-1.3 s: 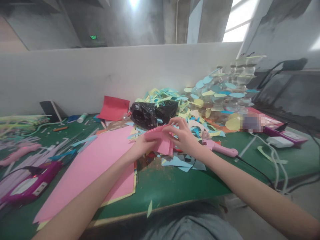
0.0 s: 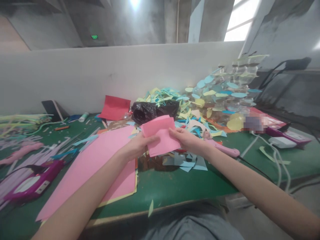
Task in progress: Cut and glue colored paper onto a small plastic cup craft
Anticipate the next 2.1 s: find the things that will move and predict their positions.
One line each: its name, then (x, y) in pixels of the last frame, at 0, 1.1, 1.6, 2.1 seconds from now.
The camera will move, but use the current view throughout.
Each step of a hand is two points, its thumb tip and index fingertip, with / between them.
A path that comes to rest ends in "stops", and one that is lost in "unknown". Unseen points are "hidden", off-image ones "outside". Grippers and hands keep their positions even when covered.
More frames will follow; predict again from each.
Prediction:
small stack of folded pink paper: (161, 135) hidden (115, 128) (113, 129)
right hand: (168, 129)/(167, 138) (171, 128)/(169, 137) (171, 134)/(169, 134) (171, 134)/(170, 128)

